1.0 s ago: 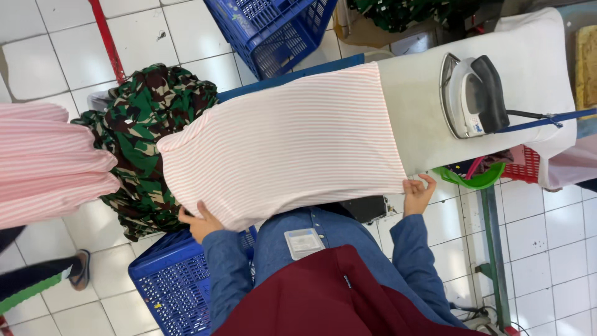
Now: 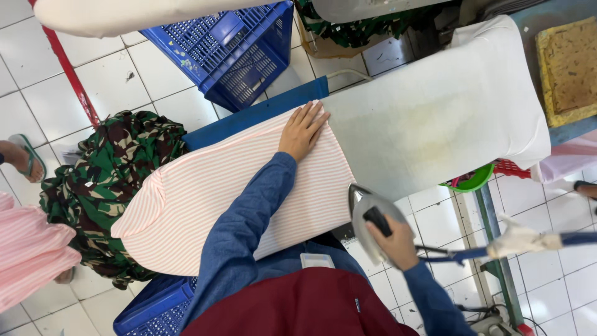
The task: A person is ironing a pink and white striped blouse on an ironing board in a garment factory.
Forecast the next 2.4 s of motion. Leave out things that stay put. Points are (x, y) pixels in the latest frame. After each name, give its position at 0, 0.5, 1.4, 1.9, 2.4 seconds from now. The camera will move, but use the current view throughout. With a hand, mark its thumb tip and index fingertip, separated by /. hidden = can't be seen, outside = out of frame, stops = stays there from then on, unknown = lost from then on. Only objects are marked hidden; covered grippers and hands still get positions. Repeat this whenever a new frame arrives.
steam iron with black handle: (376, 222) (332, 150) (190, 222) (356, 172) (305, 201)
pink and white striped blouse: (233, 189) (233, 189) (233, 189) (224, 208) (221, 203)
left hand: (326, 130)/(334, 115) (312, 98)/(320, 89) (136, 302)/(129, 294) (124, 252)/(122, 244) (125, 241)/(124, 240)
right hand: (365, 230)/(379, 237) (330, 136)/(338, 153) (180, 221)/(201, 213) (387, 120)/(392, 138) (196, 214)/(183, 210)

